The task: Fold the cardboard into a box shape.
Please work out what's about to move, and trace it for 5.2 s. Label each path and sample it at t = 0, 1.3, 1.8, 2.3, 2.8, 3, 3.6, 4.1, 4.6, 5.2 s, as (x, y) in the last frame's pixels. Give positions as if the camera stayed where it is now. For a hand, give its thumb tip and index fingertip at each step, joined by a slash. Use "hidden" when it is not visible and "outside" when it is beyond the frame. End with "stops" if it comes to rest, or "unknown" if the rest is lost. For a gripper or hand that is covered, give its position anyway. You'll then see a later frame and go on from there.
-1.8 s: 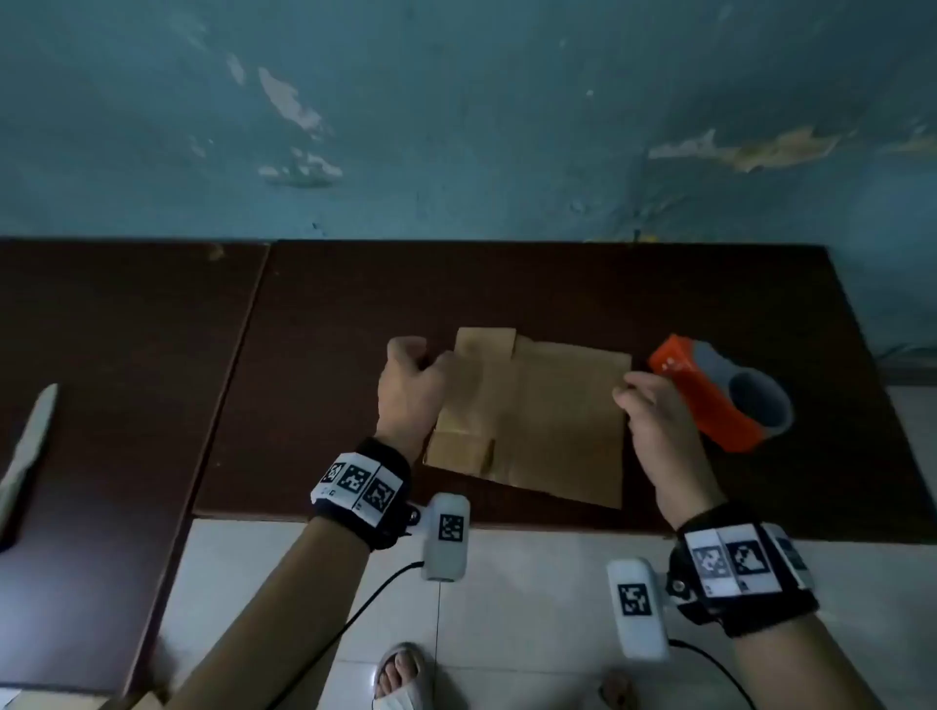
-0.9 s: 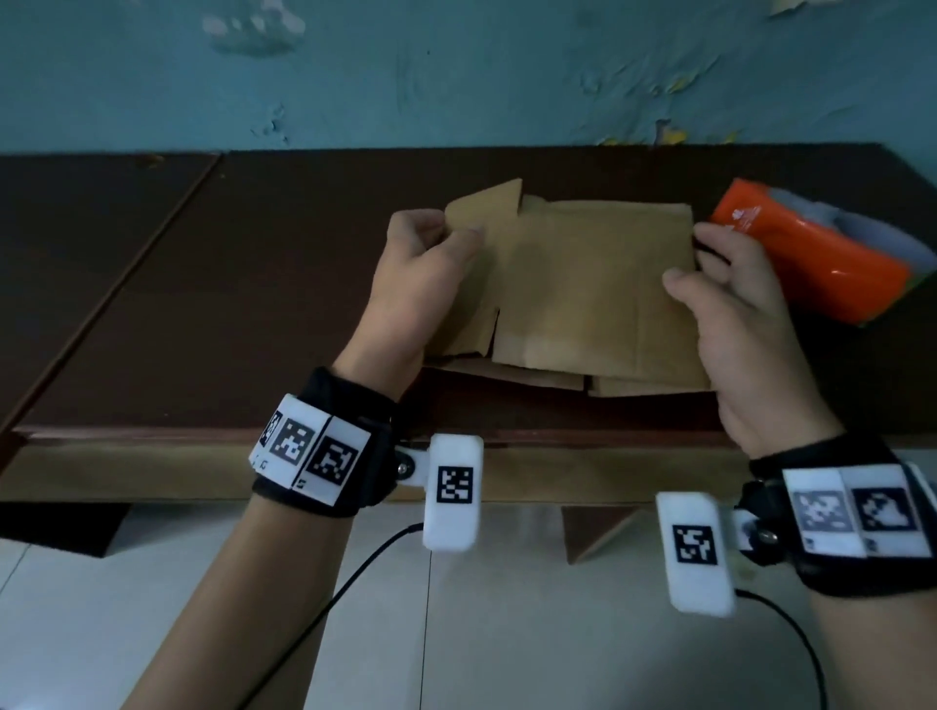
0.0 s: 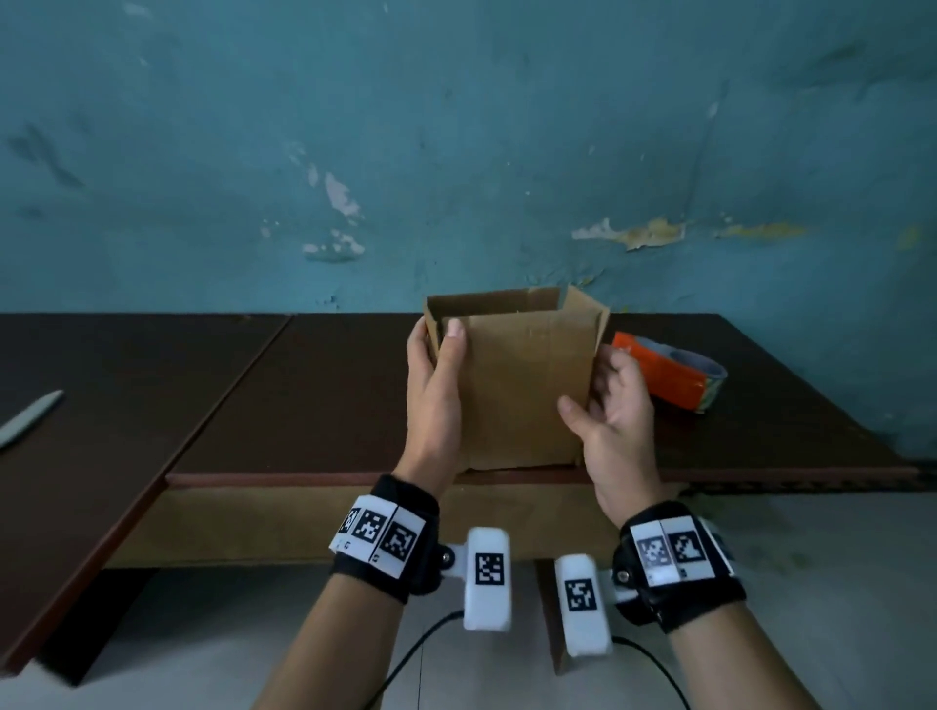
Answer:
brown cardboard box: (515, 384) (530, 372) (531, 371) (528, 376) (541, 386) stops
left hand: (454, 322)/(446, 313) (472, 313)/(496, 293) (474, 302)/(518, 291) (491, 315)/(523, 321) (503, 324)/(539, 329) (508, 332)/(542, 338) (513, 333)/(549, 332) (470, 319)/(490, 339) (532, 357)/(503, 344) (501, 363)/(484, 339)
right hand: (559, 404)/(587, 349) (559, 354)/(597, 301) (555, 353)/(585, 306) (556, 357)/(598, 290) (565, 386)/(604, 320) (569, 393)/(605, 328) (572, 388)/(571, 346) (572, 381)/(569, 359) (558, 381)/(557, 359) (586, 362)/(584, 330)

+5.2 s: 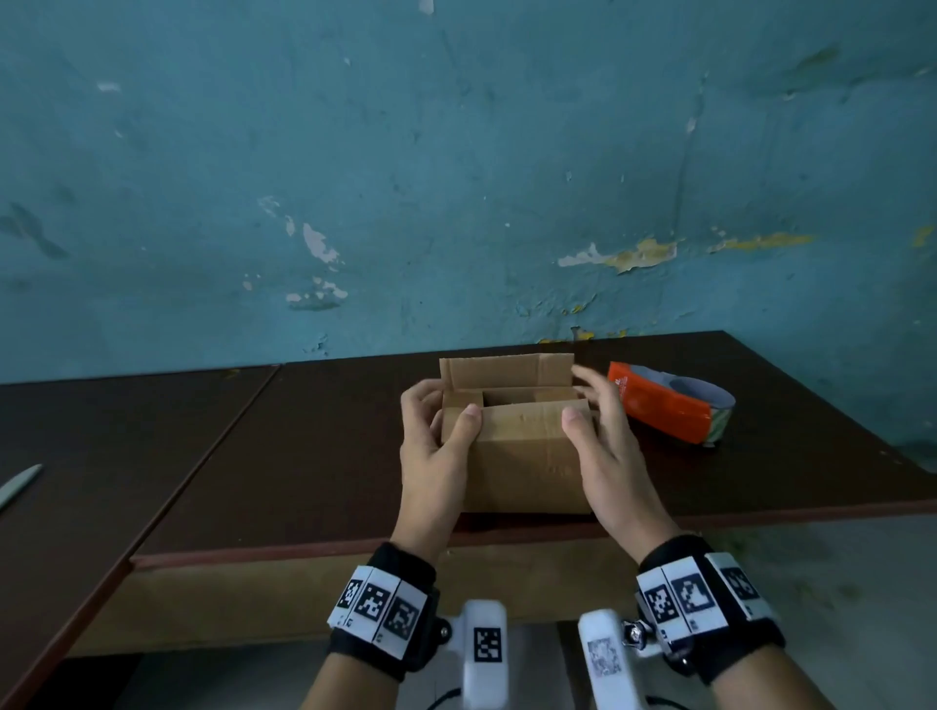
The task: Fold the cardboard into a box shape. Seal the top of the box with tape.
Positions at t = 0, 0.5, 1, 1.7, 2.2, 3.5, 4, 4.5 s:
brown cardboard box: (517, 439) (521, 443) (522, 452) (521, 450) (527, 451) (525, 452) (536, 454) (537, 467)
orange tape dispenser: (671, 403) (671, 403) (671, 403) (671, 403) (671, 403) (659, 398) (635, 310) (496, 358)
left hand: (476, 412)/(458, 387) (471, 415)/(454, 361) (467, 412)/(464, 387) (460, 404)/(453, 376) (460, 407)/(463, 375) (456, 409)/(471, 390) (466, 412)/(489, 397) (477, 416)/(498, 403)
right hand: (569, 405)/(564, 368) (569, 412)/(574, 366) (564, 405)/(558, 374) (563, 405)/(549, 403) (556, 404)/(551, 396) (661, 426)/(687, 400) (681, 293)/(662, 302) (552, 304)/(516, 352)

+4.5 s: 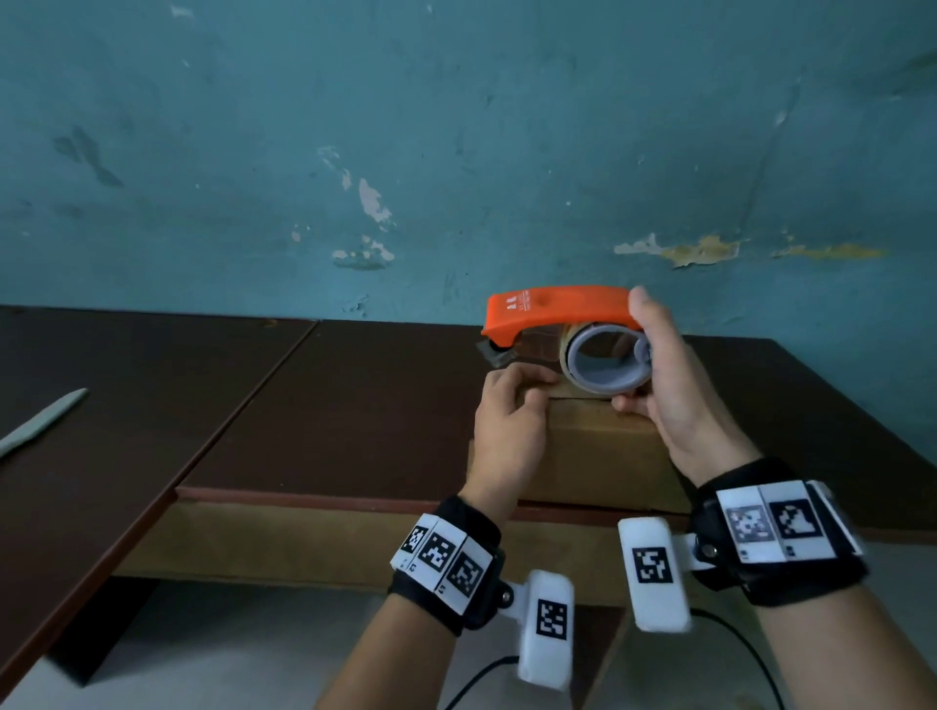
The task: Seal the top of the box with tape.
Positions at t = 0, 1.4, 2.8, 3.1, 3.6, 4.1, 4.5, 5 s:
orange tape dispenser: (574, 334) (572, 349) stops
left hand: (535, 393)/(561, 382) (483, 394)/(500, 410) (500, 406)/(494, 453) (494, 408)/(487, 450) (491, 411)/(481, 451) (500, 415)/(465, 405) (506, 400)/(524, 384) (565, 402)/(539, 372)
right hand: (642, 284)/(592, 331) (596, 357)/(594, 342) (594, 358)/(600, 333) (596, 361)/(603, 337) (595, 364)/(602, 340) (596, 363)/(601, 344) (599, 362)/(604, 345) (602, 368)/(610, 341)

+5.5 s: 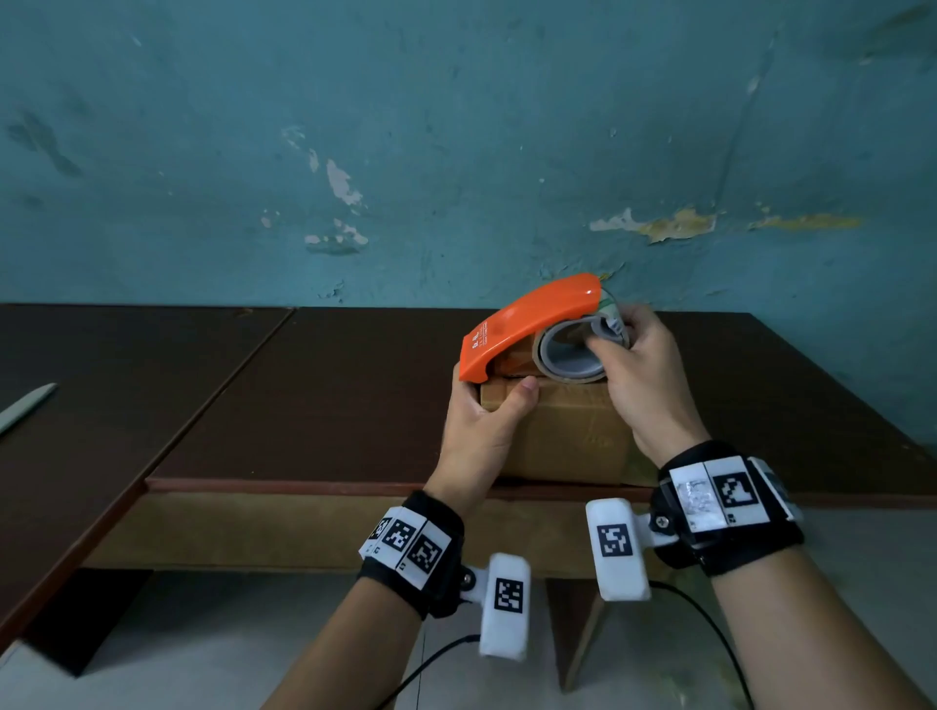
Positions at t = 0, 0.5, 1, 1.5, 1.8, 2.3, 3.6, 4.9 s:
orange tape dispenser: (549, 329) (605, 319) (604, 322) (600, 318) (600, 318) (602, 319) (595, 303) (628, 307)
left hand: (533, 380)/(499, 347) (532, 384)/(498, 353) (541, 385)/(493, 346) (534, 386)/(495, 333) (532, 383)/(515, 338) (534, 386)/(511, 367) (564, 383)/(517, 302) (558, 381)/(502, 343)
right hand: (581, 331)/(588, 316) (628, 322)/(628, 305) (648, 330)/(643, 303) (653, 324)/(629, 265) (650, 325)/(630, 264) (655, 331)/(633, 276) (596, 322)/(593, 301) (668, 342)/(665, 322)

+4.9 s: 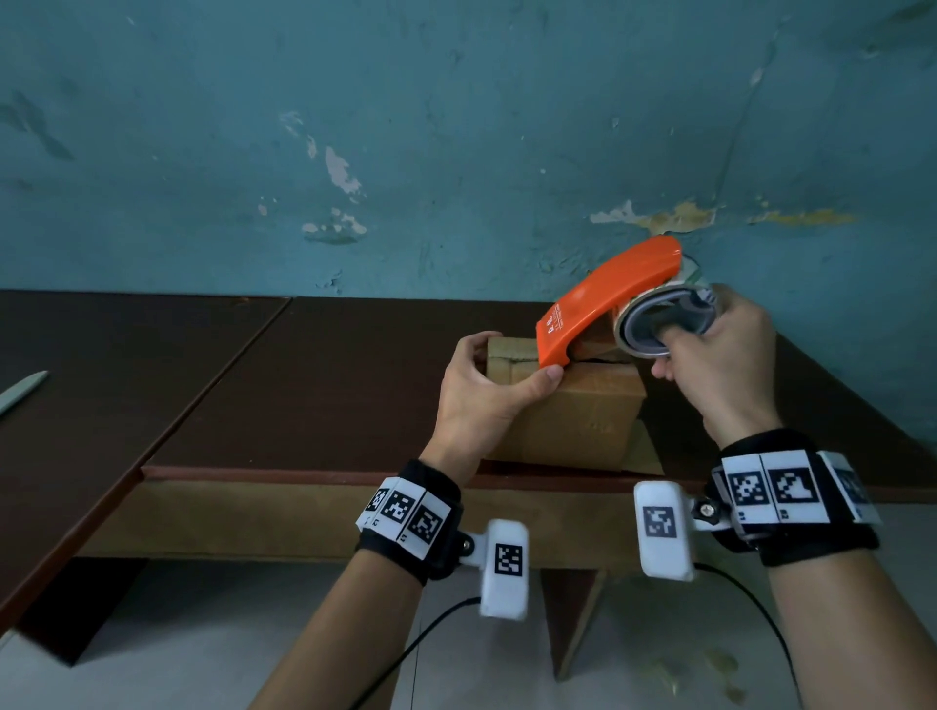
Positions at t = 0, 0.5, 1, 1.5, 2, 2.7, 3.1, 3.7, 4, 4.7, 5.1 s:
brown cardboard box: (568, 407) (566, 407) (570, 409) (575, 406) (580, 404) (542, 415) (544, 414) (544, 410) (544, 409) (543, 414) (551, 413)
orange tape dispenser: (630, 299) (643, 301) (639, 301) (644, 299) (640, 302) (602, 307) (602, 300) (628, 305) (623, 305) (626, 305) (634, 313)
left hand: (559, 371)/(502, 333) (557, 371)/(502, 334) (560, 363)/(509, 300) (587, 427)/(546, 320) (599, 416)/(542, 317) (587, 411)/(516, 354) (585, 413)/(514, 366) (582, 415)/(506, 371) (582, 414)/(524, 337) (618, 407)/(542, 306) (618, 408)/(548, 299)
right hand: (669, 334)/(666, 314) (675, 331)/(676, 324) (676, 327)/(673, 320) (663, 333)/(665, 325) (644, 337)/(634, 333) (600, 342)/(590, 339) (621, 340)/(606, 335) (654, 350)/(648, 340) (655, 341)/(646, 324) (662, 329)/(653, 323) (641, 325)/(646, 305)

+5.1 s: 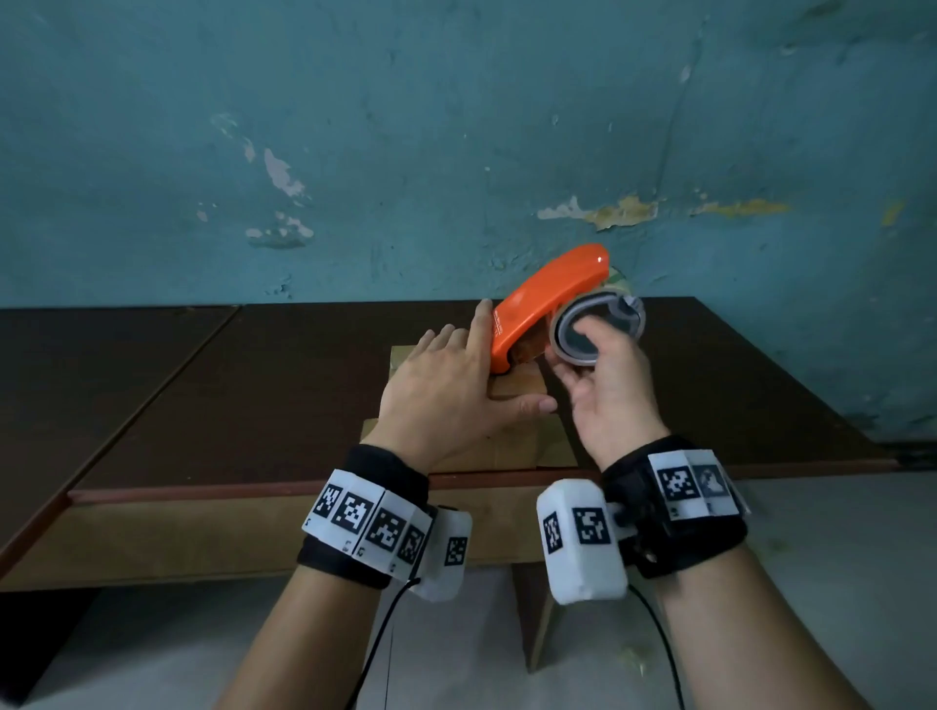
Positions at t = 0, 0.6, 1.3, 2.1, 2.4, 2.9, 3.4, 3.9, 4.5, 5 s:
orange tape dispenser: (568, 307) (559, 294) (599, 304) (597, 306) (595, 298) (594, 296) (592, 296) (604, 300) (620, 304) (624, 303)
left hand: (553, 402)/(485, 296) (551, 404)/(476, 311) (546, 404)/(482, 328) (552, 400)/(516, 304) (549, 399)/(519, 303) (549, 400)/(515, 304) (551, 403)/(498, 323) (547, 407)/(497, 328) (547, 403)/(503, 326) (543, 404)/(501, 315)
right hand: (573, 319)/(580, 299) (567, 320)/(568, 295) (627, 336)/(624, 310) (626, 338)/(613, 333) (606, 314)/(596, 327) (589, 318)/(577, 332) (593, 322)/(595, 333) (605, 331)/(613, 340) (631, 340)/(629, 341) (634, 340)/(631, 338)

